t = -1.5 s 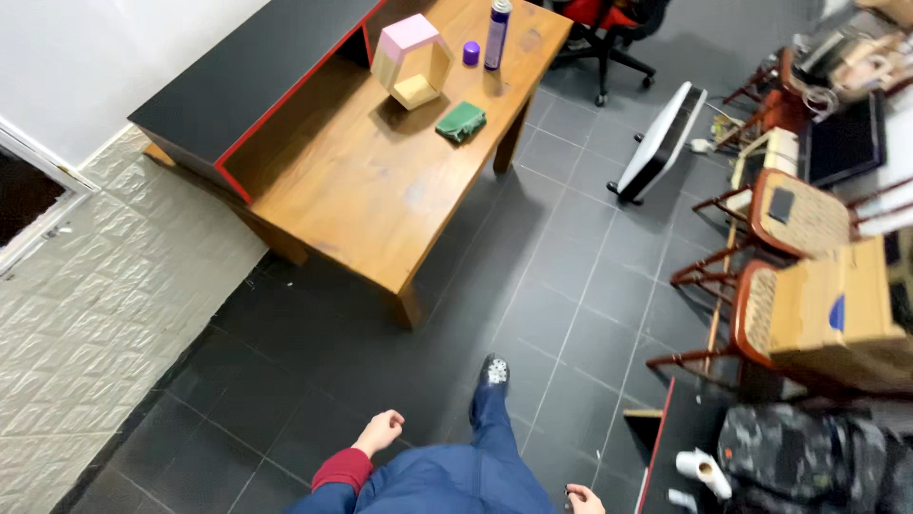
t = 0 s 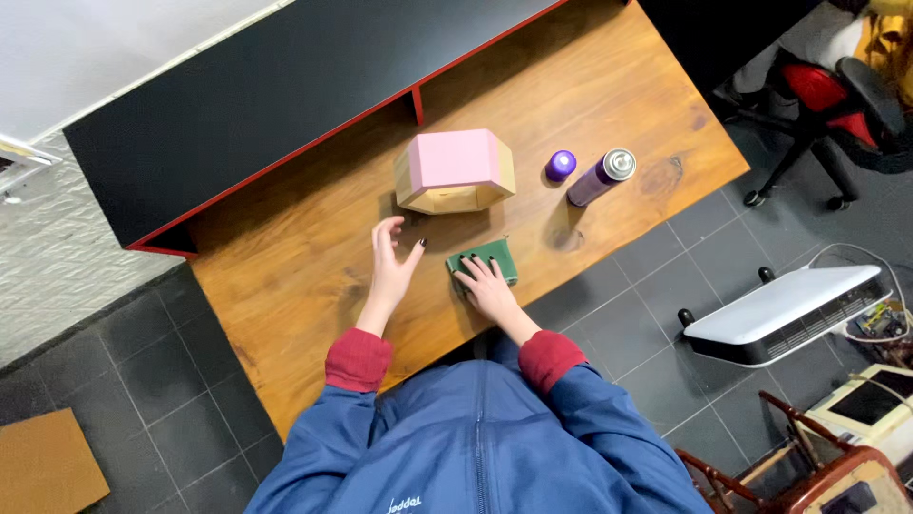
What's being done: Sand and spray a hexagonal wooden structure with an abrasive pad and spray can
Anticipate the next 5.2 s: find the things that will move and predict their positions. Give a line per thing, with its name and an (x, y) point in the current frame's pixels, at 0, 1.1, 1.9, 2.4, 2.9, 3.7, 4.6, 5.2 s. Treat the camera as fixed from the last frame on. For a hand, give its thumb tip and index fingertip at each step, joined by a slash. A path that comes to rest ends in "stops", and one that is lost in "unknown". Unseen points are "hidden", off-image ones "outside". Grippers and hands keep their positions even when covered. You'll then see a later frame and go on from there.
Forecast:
pink and natural wood hexagonal frame: (454, 173) (459, 179) (453, 188) (460, 183) (460, 183) (460, 183) (449, 220) (448, 220)
purple spray can: (599, 178) (601, 176) (668, 180) (624, 181) (652, 139) (580, 208) (508, 214) (527, 202)
folded green abrasive pad: (482, 266) (528, 245) stops
left hand: (422, 243)/(401, 220) (477, 198)/(427, 149) (469, 209)/(414, 177) (472, 208)/(414, 174) (470, 209)/(412, 176) (462, 216)/(406, 171) (448, 257)/(397, 219) (456, 249)/(401, 203)
right hand: (469, 293)/(457, 273) (597, 184)/(638, 147) (727, 155)/(759, 112) (665, 130)/(696, 105) (714, 101)/(723, 89) (583, 170)/(595, 127) (475, 245)/(440, 228) (489, 228)/(452, 212)

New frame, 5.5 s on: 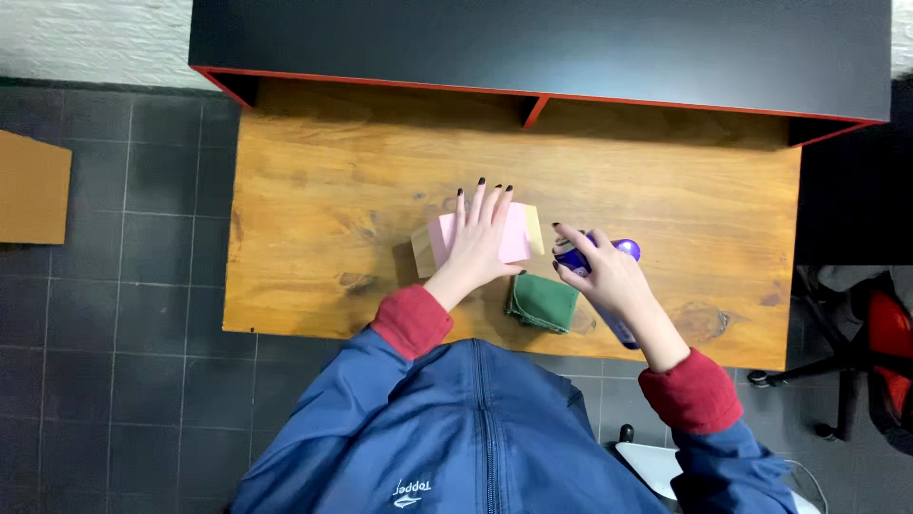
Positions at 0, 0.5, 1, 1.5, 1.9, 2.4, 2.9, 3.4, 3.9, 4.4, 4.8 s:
pink and natural wood hexagonal frame: (481, 240) (492, 221) (484, 223) (474, 229) (469, 231) (472, 228) (481, 219) (474, 221) stops
purple spray can: (596, 290) (601, 297) (538, 300) (518, 301) (557, 275) (566, 281) (589, 277) (557, 266) (552, 267) (529, 279) (584, 273)
left hand: (516, 271)/(510, 193) (489, 259)/(467, 193) (477, 266)/(438, 210) (464, 273)/(427, 218) (462, 272)/(425, 219) (492, 264)/(468, 191) (485, 255)/(466, 187) (466, 264)/(431, 209) (461, 271)/(426, 213) (456, 270)/(427, 212) (502, 251)/(469, 183)
right hand: (558, 272)/(556, 228) (565, 266)/(572, 221) (492, 273)/(490, 226) (473, 283)/(466, 235) (518, 242)/(527, 196) (533, 248)/(540, 199) (561, 239)/(574, 194) (523, 233)/(529, 184) (510, 236)/(514, 190) (485, 254)/(483, 208) (558, 234)/(575, 190)

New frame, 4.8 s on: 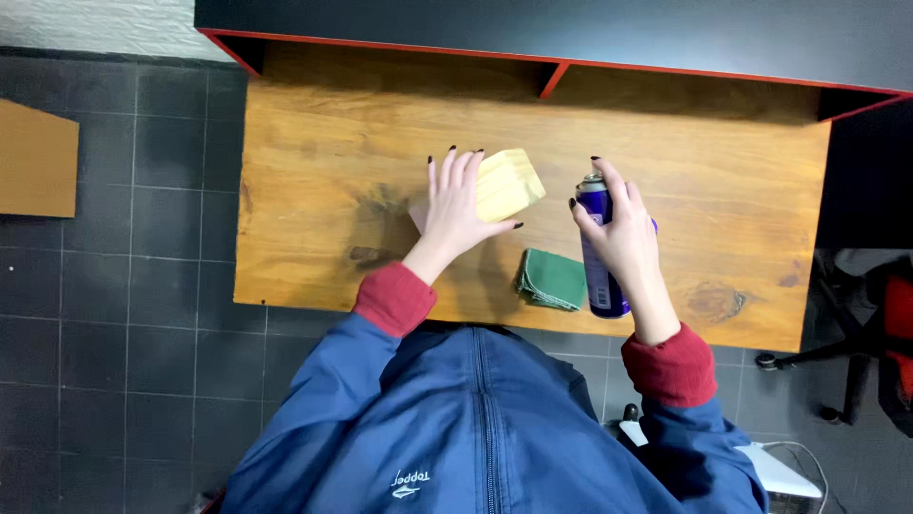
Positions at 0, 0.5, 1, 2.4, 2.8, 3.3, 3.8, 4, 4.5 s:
purple spray can: (601, 247) (620, 263) (590, 245) (583, 238) (598, 264) (605, 262) (571, 231) (535, 246) (553, 228)
left hand: (516, 225)/(483, 153) (506, 219)/(487, 146) (478, 246)/(447, 183) (472, 249)/(438, 188) (522, 221)/(494, 142) (492, 224)/(465, 156) (468, 242)/(430, 185) stops
right hand: (575, 207)/(595, 160) (599, 220)/(625, 178) (558, 210)/(571, 161) (549, 201)/(557, 152) (569, 224)/(587, 181) (576, 223)/(596, 179) (536, 194)/(548, 146) (495, 220)/(497, 170) (515, 193)/(522, 143)

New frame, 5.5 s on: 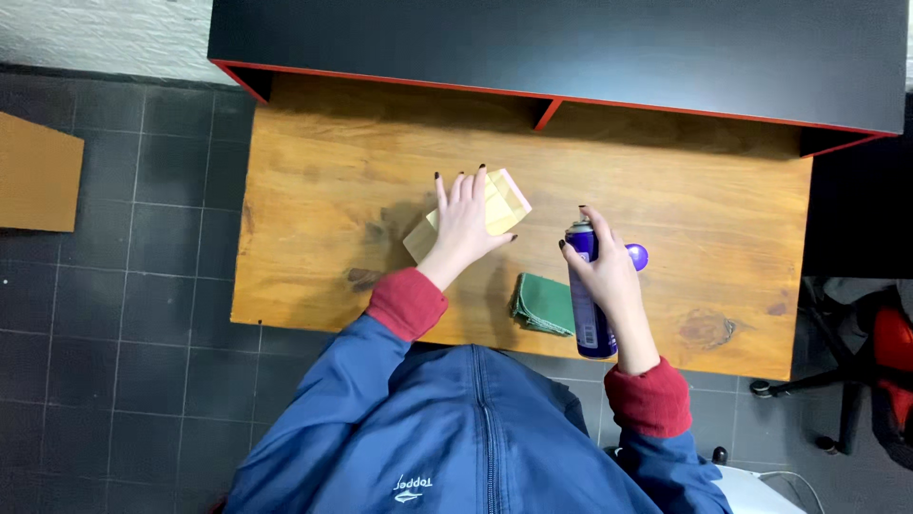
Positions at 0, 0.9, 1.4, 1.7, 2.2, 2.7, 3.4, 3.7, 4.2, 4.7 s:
pink and natural wood hexagonal frame: (472, 214) (465, 226) (462, 226) (456, 229) (458, 231) (459, 229) (457, 227) (472, 215) (472, 184) (451, 188)
purple spray can: (589, 288) (563, 276) (509, 301) (536, 263) (541, 277) (546, 278) (555, 257) (512, 261) (480, 291) (530, 302)
left hand: (508, 238)/(482, 168) (453, 274)/(420, 215) (448, 278)/(414, 221) (450, 279)/(414, 223) (436, 216)/(433, 208) (424, 218)/(427, 232) (394, 208)/(413, 216) (405, 198)/(425, 199) (395, 184)/(414, 182) (370, 187)/(389, 207)
right hand: (563, 247)/(581, 208) (528, 244)/(534, 199) (462, 287)/(451, 242) (497, 233)/(499, 186) (500, 251)/(497, 202) (499, 253)/(495, 202) (526, 224)/(543, 174) (476, 234)/(485, 180) (440, 292)/(433, 249) (497, 296)/(494, 251)

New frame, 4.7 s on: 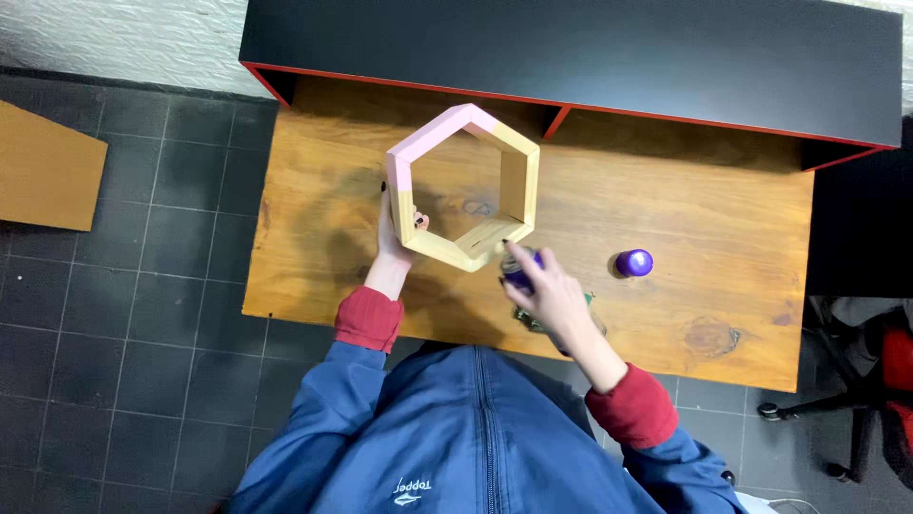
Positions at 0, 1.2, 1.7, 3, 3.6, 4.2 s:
pink and natural wood hexagonal frame: (464, 187) (455, 220) (446, 202) (465, 224) stops
purple spray can: (538, 296) (570, 271) (584, 299) (530, 298) (529, 295) (550, 243)
left hand: (387, 183)/(403, 203) (413, 217)/(409, 211) (463, 258)/(463, 235) (461, 284)/(439, 237) (460, 293)/(405, 237) (458, 288)/(408, 239)
right hand: (506, 289)/(505, 245) (538, 242)/(548, 196) (554, 271)/(568, 231) (499, 296)/(493, 260) (499, 297)/(490, 263) (516, 228)/(515, 192)

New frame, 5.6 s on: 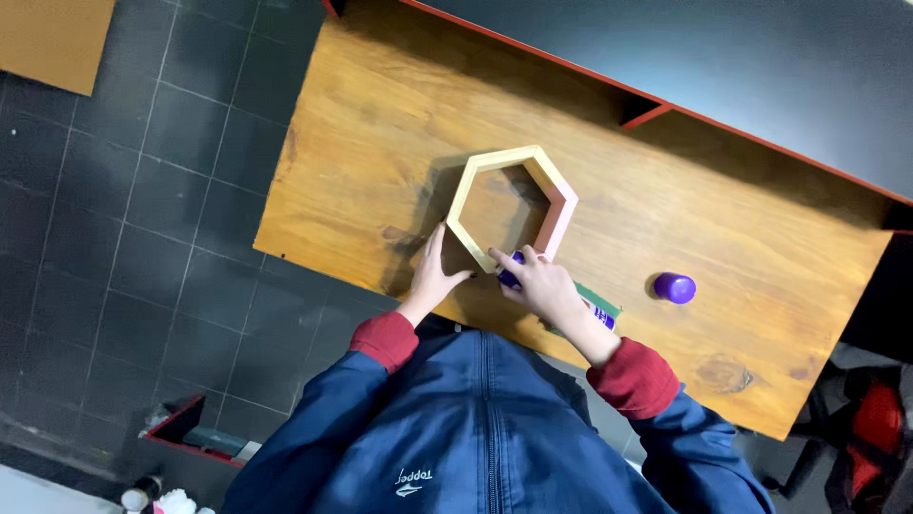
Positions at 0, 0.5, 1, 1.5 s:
purple spray can: (553, 291) (615, 305) (681, 296) (671, 297)
left hand: (471, 274)/(442, 222) (465, 268)/(440, 222) (462, 262)/(442, 221) (436, 287)/(438, 264)
right hand: (505, 288)/(495, 253) (598, 285)/(628, 250) (669, 289)/(727, 283) (660, 295)/(713, 292)

